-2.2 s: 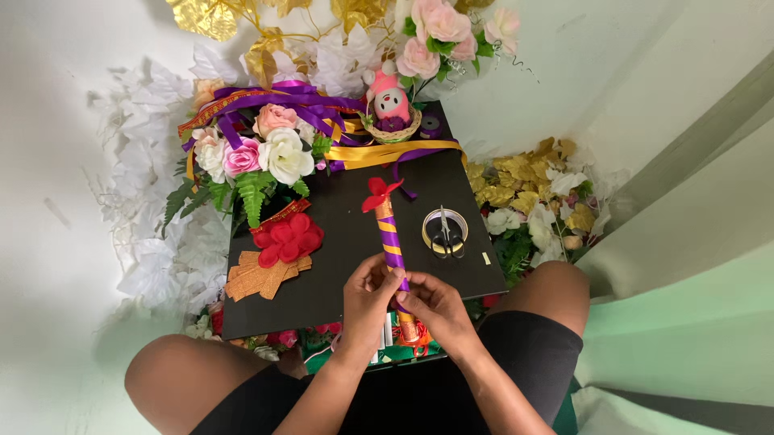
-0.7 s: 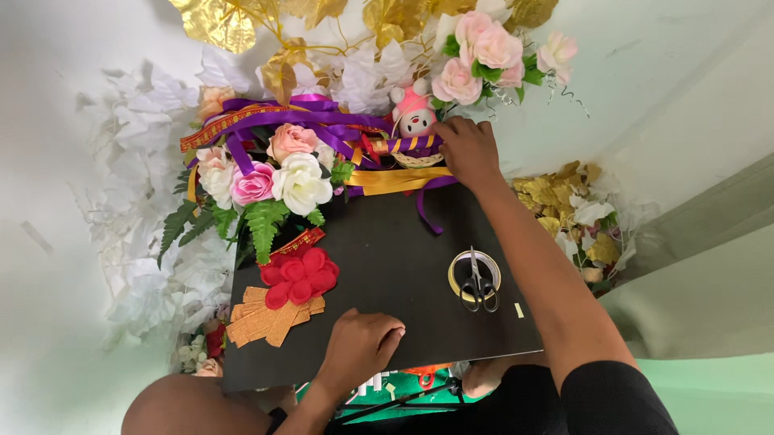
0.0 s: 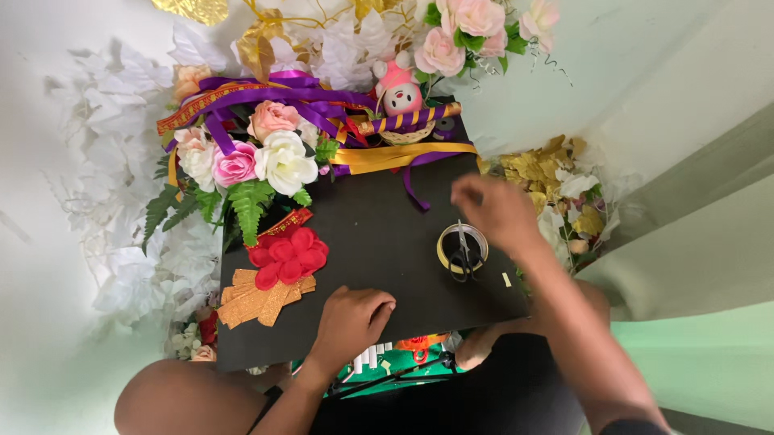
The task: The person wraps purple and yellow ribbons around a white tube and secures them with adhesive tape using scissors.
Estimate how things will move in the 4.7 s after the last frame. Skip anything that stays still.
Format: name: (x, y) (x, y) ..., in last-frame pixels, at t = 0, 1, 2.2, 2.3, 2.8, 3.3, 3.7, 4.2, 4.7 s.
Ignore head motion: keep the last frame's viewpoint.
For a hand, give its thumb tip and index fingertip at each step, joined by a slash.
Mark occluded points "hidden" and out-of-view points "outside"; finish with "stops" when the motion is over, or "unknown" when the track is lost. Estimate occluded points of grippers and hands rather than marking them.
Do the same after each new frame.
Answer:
yellow tape roll: (462, 248) (371, 294) (381, 294) (385, 294) stops
black-handled scissors: (463, 256) (419, 275) hidden hidden hidden hidden hidden hidden hidden
left hand: (388, 303)/(391, 309) (401, 334)/(360, 270) (406, 337)/(380, 263) (408, 336)/(385, 264) (409, 326)/(392, 269) (406, 329)/(377, 262) (412, 334)/(392, 269) stops
right hand: (459, 195)/(454, 198) (407, 284)/(398, 270) (399, 287)/(399, 286) (402, 285)/(403, 287) (398, 279)/(411, 282) (398, 282)/(390, 274) (397, 276)/(395, 276) (398, 268)/(397, 274) (402, 268)/(399, 276)

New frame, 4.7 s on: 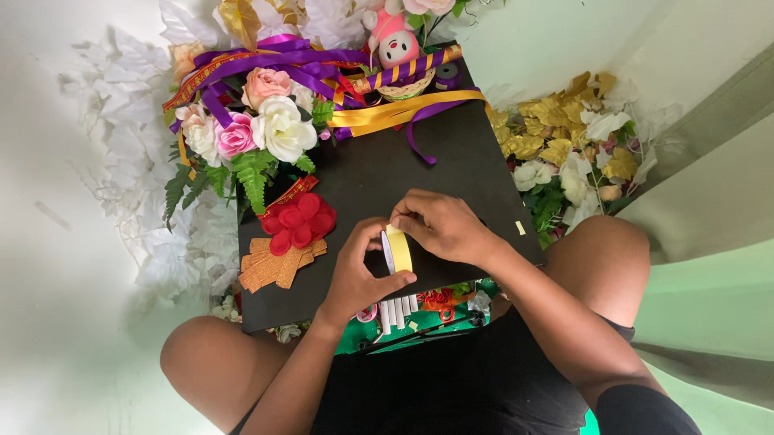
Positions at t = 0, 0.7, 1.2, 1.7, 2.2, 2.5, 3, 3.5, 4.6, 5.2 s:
yellow tape roll: (397, 251) (402, 252) (404, 254) (402, 253) (380, 254) (376, 262) (390, 268) (394, 271) (388, 274) (385, 261)
black-handled scissors: hidden hidden hidden hidden (450, 220) (445, 225) (440, 243) (433, 250) (440, 267) (432, 242)
left hand: (417, 279)/(392, 225) (417, 278)/(384, 240) (418, 278)/(402, 239) (414, 275)/(396, 229) (395, 277)/(371, 222) (392, 285)/(372, 230) (408, 300)/(390, 237) (412, 307)/(400, 240) (415, 307)/(396, 235) (408, 283)/(367, 208)
right hand: (399, 217)/(398, 225) (397, 216)/(401, 227) (398, 213)/(400, 224) (399, 211)/(398, 219) (462, 236)/(466, 222) (461, 230)/(439, 221) (443, 270)/(431, 243) (435, 280)/(420, 250) (464, 317)/(433, 267) (436, 280)/(420, 234)

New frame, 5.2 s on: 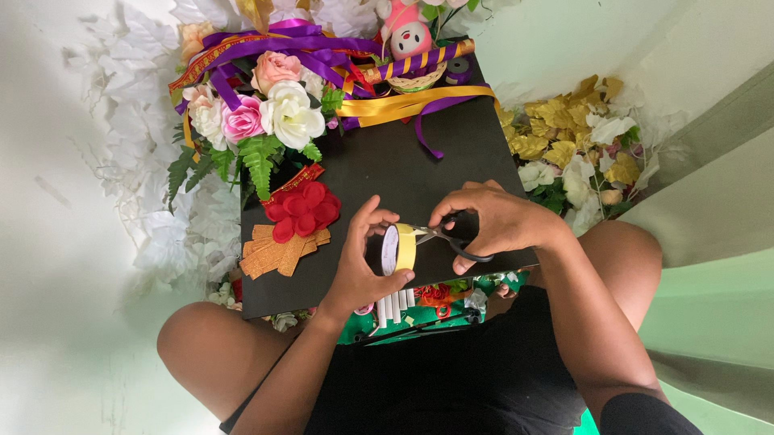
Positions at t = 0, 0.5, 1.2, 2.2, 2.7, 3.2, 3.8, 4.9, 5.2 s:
yellow tape roll: (398, 249) (397, 250) (426, 240) (450, 170) stops
black-handled scissors: (441, 233) (441, 207) (492, 157) (453, 199) (443, 183) (429, 185) (400, 230) stops
small piece of yellow tape: hidden hidden (457, 180) (429, 171) (407, 196) (404, 207) (372, 197) stops
left hand: (415, 275)/(376, 197) (410, 277)/(372, 198) (439, 269)/(419, 199) (430, 176)/(434, 182) (408, 197)/(403, 199) (407, 207)/(402, 208) (375, 203)/(373, 204) stops
right hand: (445, 272)/(429, 225) (422, 239)/(421, 202) (461, 176)/(477, 150) (439, 194)/(440, 192) (411, 199)/(419, 167) (405, 204)/(409, 174) (380, 251)/(382, 232) (382, 248)/(381, 219) (381, 249)/(380, 220)

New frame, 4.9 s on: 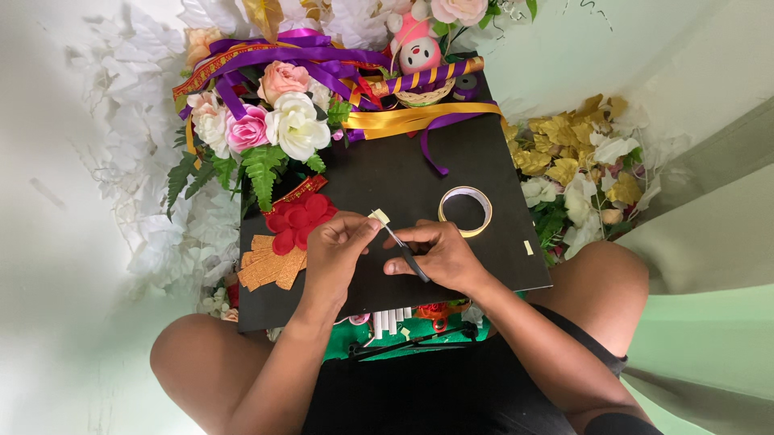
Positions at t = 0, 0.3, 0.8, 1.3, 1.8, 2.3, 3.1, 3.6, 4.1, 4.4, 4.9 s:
black-handled scissors: (405, 251) (404, 250) (403, 253) (400, 257) (457, 204) (458, 202) (464, 202) stops
small piece of yellow tape: (379, 216) (377, 217) (361, 204) (369, 204) (355, 189) (364, 196) (373, 205) (376, 218) (402, 248) (408, 249) (439, 298)
small piece of yellow tape: hidden hidden (379, 237) (378, 236) (373, 218) (382, 224) (422, 296) stops
left hand: (381, 222)/(380, 224) (380, 222)/(379, 222) (366, 236)/(360, 206) (374, 236)/(372, 204) (361, 229)/(356, 193) (365, 238)/(363, 199) (375, 232)/(374, 206) (383, 234)/(379, 220) (402, 255)/(402, 254) (406, 255)/(404, 249) (391, 242)/(394, 236)
right hand: (385, 270)/(385, 240) (385, 271)/(385, 241) (394, 280)/(398, 247) (397, 288)/(394, 249) (466, 218)/(471, 212) (444, 214)/(455, 197) (423, 281)/(425, 291) (418, 289)/(429, 268) (408, 250)/(405, 238) (412, 247)/(412, 247) (437, 289)/(440, 287)

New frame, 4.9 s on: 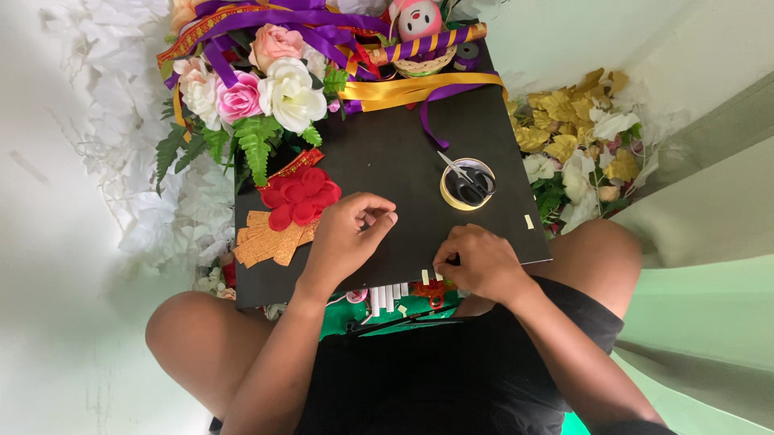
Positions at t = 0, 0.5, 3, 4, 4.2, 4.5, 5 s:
white tube: hidden hidden hidden (350, 239) (336, 237) (336, 236) (338, 225)
purple ribbon strip: (426, 108) (426, 108) (426, 108) (426, 108) (431, 102) (454, 86) (424, 81)
left hand: (393, 215)/(396, 210) (394, 212)/(397, 208) (417, 215)/(402, 220) (371, 199)/(371, 192) (351, 182)/(353, 190) (344, 181)/(355, 187) (331, 179)/(337, 167)
right hand: (438, 264)/(441, 262) (383, 354)/(386, 360) (391, 339)/(386, 328) (473, 121)/(474, 96) (431, 122)/(430, 120) (427, 103)/(419, 97) (480, 16)/outside

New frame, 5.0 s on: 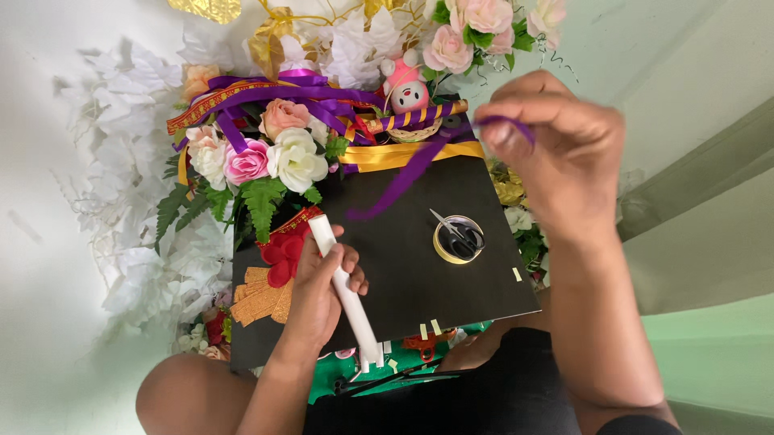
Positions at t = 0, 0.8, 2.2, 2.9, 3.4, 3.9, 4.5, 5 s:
white tube: (345, 289) (351, 290) (347, 249) stops
purple ribbon strip: (423, 160) (440, 264) (429, 254) (424, 269) (410, 272) (398, 269) (415, 267) (415, 264)
small piece of yellow tape: (435, 326) (435, 326) (435, 326) (437, 322) (415, 269) (393, 326) (394, 323) hidden
left hand: (338, 245)/(342, 232) (365, 246)/(347, 224) (382, 258)/(383, 252) (391, 263)/(395, 256) (398, 269)/(402, 263) (376, 255)/(379, 245) stops
right hand: (481, 125)/(481, 115) (460, 207)/(461, 197) (438, 297)/(435, 285) (442, 325)/(441, 322) (428, 273)/(421, 267) (416, 270)/(406, 260) (403, 318)/(396, 318) (392, 321)/(393, 321)

